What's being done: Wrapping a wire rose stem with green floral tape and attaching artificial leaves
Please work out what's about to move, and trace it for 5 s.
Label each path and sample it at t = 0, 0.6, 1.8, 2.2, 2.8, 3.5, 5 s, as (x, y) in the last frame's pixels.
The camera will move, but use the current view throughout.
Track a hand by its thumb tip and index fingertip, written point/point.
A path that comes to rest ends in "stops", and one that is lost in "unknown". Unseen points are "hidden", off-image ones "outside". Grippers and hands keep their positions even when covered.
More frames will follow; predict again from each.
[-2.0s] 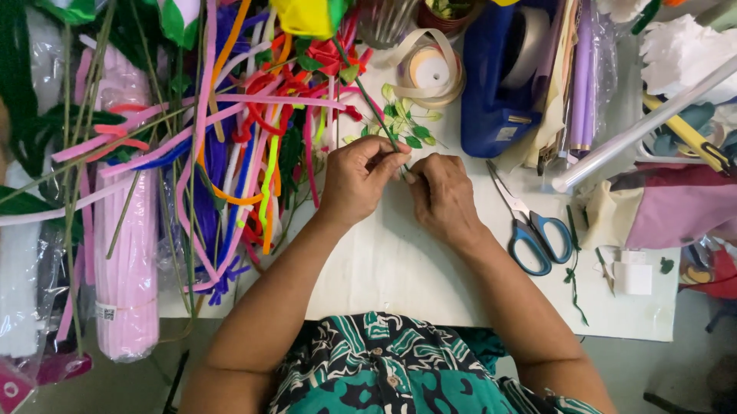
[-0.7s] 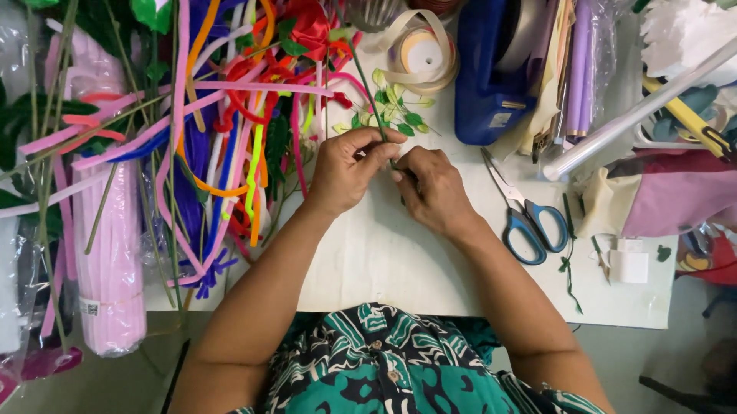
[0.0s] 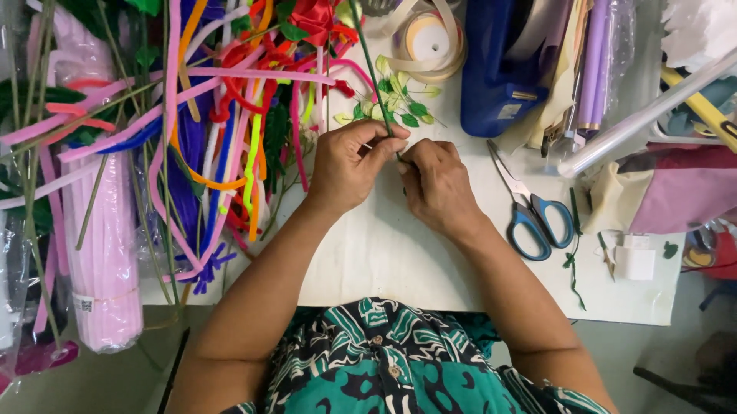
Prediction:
yellow artificial rose with green wire stem: (367, 55) (327, 56) (362, 46) (359, 48) (341, 45) (335, 41) (242, 67)
roll of green floral tape: hidden (402, 191) hidden hidden hidden (407, 212) (400, 216)
left hand: (402, 137)/(401, 139) (394, 132)/(394, 129) (384, 130)/(404, 121) (382, 127)/(399, 117) (392, 140)/(396, 137) (395, 155)/(408, 155) (395, 172)/(380, 172)
right hand: (402, 164)/(406, 167) (402, 163)/(401, 169) (389, 186)/(400, 185) (385, 191)/(394, 187) (394, 181)/(403, 187) (383, 179)/(388, 194) (406, 190)/(403, 207)

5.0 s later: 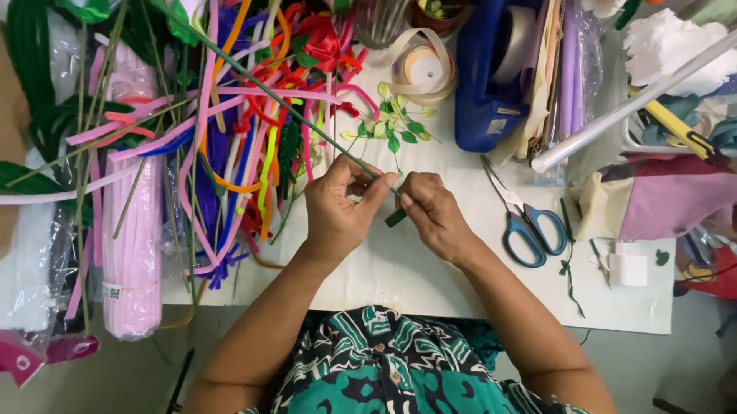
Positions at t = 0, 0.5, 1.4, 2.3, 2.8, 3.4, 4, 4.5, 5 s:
yellow artificial rose with green wire stem: (263, 87) (263, 89) (266, 111) (260, 114) (262, 119) (266, 116) (264, 119) (266, 119) (260, 122)
roll of green floral tape: (397, 215) (402, 219) (423, 217) (441, 182) (437, 155) stops
left hand: (392, 175)/(378, 175) (391, 177)/(390, 175) (409, 189)/(398, 191) (406, 169)/(403, 168) (399, 166)/(398, 168) stops
right hand: (403, 195)/(401, 212) (407, 199)/(406, 215) (421, 213)/(421, 219) (430, 198)/(435, 173) (681, 389)/(664, 386) (691, 388)/(682, 384) (690, 388)/(678, 378) unknown

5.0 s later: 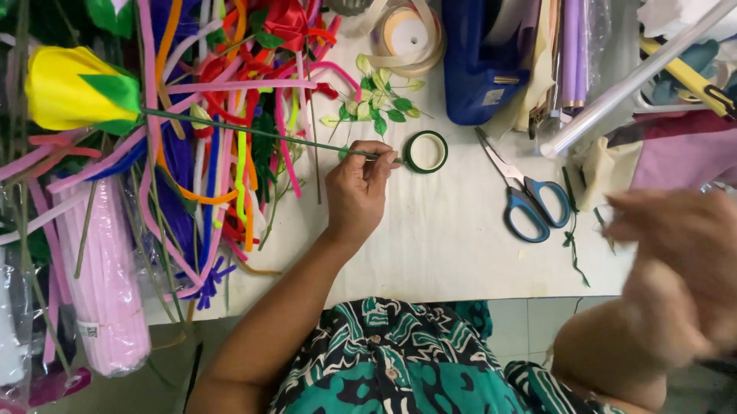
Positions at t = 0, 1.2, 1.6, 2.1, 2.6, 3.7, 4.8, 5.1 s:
yellow artificial rose with green wire stem: (219, 124) (233, 94) (212, 97) (209, 94) (199, 93) (177, 106) (201, 96) (219, 77)
blue-handled scissors: (522, 191) (482, 242) (432, 225) (429, 215) (430, 213) (442, 217) (497, 181) (497, 181)
left hand: (387, 156)/(387, 157) (391, 145)/(390, 144) (386, 143)/(387, 144) (386, 142)/(384, 143) (382, 141)/(381, 142) (377, 141)/(376, 141) (394, 159)/(392, 154) (395, 158)/(391, 146)
right hand: (633, 266)/(627, 232) (502, 274)/(477, 270) (454, 236)/(418, 257) (447, 225)/(416, 246) (445, 222)/(421, 244) (454, 228)/(438, 251) (417, 181)/(422, 170) (414, 181)/(413, 182)

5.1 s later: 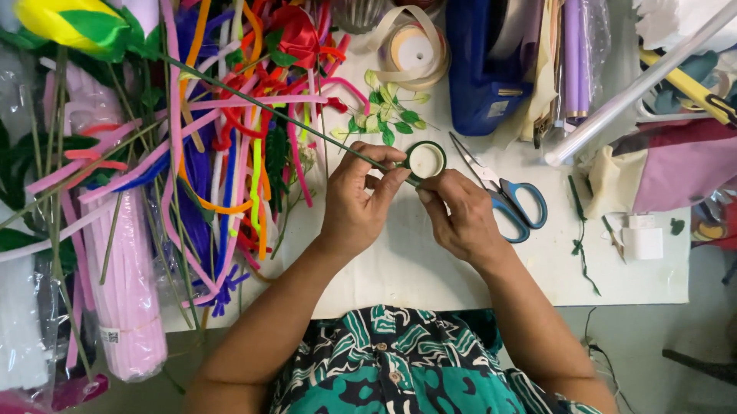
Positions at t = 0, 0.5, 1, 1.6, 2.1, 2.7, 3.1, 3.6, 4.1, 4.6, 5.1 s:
yellow artificial rose with green wire stem: (236, 94) (220, 99) (212, 103) (223, 85) (212, 130) (235, 107) (253, 102) (255, 109) (267, 103) (264, 93) (267, 86)
left hand: (403, 168)/(398, 157) (400, 175)/(392, 144) (384, 159)/(397, 141) (382, 159)/(383, 130) (370, 154)/(380, 127) (384, 171)/(401, 152) (374, 153)/(397, 145) (376, 157)/(388, 140) (376, 161)/(388, 150) (377, 164)/(389, 154) (376, 168)/(389, 160)
right hand: (421, 190)/(420, 192) (430, 190)/(426, 197) (421, 182)/(417, 187) (423, 182)/(417, 192) (435, 176)/(429, 189) (452, 166)/(434, 163) (422, 165)/(410, 147) (433, 158)/(421, 155) (428, 172)/(426, 172) (432, 180)/(435, 182) (444, 192)/(448, 196)

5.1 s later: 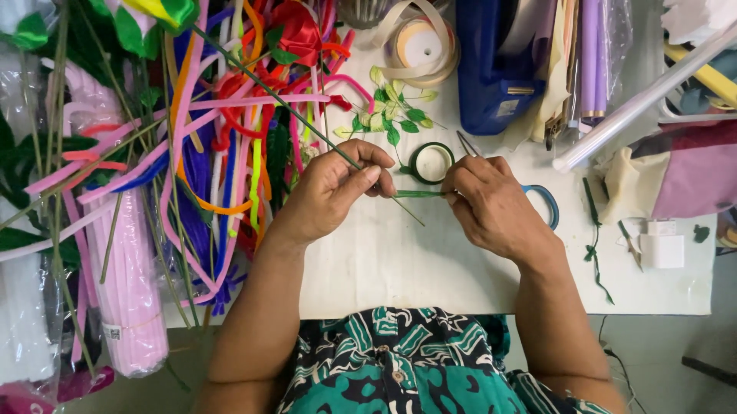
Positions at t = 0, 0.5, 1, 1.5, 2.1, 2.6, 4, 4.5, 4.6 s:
yellow artificial rose with green wire stem: (265, 86) (276, 84) (285, 80) (287, 83) (263, 90) (271, 80) (315, 60) (272, 76) (251, 84)
left hand: (377, 171)/(391, 163) (383, 177)/(397, 170) (381, 175)/(396, 167) (392, 182)/(407, 178) (382, 166)/(402, 164) (388, 166)/(397, 159) (392, 171)/(405, 169) (398, 178)/(390, 175) (404, 186)/(401, 171)
right hand: (449, 195)/(453, 199) (470, 208)/(471, 213) (506, 203)/(500, 207) (409, 211)/(408, 214) (416, 188)/(415, 192) (418, 193)/(412, 197) (414, 193)/(413, 200) (414, 202)/(406, 203) (421, 201)/(411, 206)

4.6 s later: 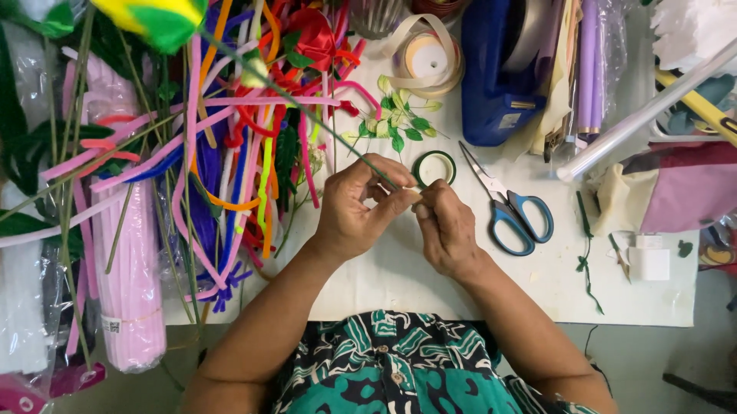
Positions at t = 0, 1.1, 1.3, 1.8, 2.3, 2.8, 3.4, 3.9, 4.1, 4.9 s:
yellow artificial rose with green wire stem: (271, 84) (329, 66) (281, 83) (311, 74) (252, 79) (214, 112) (238, 87) (217, 104) (196, 127) (245, 88)
left hand: (415, 189)/(412, 175) (417, 199)/(435, 174) (409, 186)/(417, 180) (409, 211)/(426, 188) (396, 195)/(386, 193) (398, 208)/(393, 201) (396, 200)/(390, 197) (397, 205)/(395, 196) (404, 203)/(386, 203) (415, 201)/(395, 206)
right hand: (427, 205)/(417, 211) (424, 205)/(421, 218) (419, 199)/(418, 208) (420, 203)/(416, 218) (409, 216)/(396, 223) (414, 214)/(401, 226) (410, 210)/(399, 226) stops

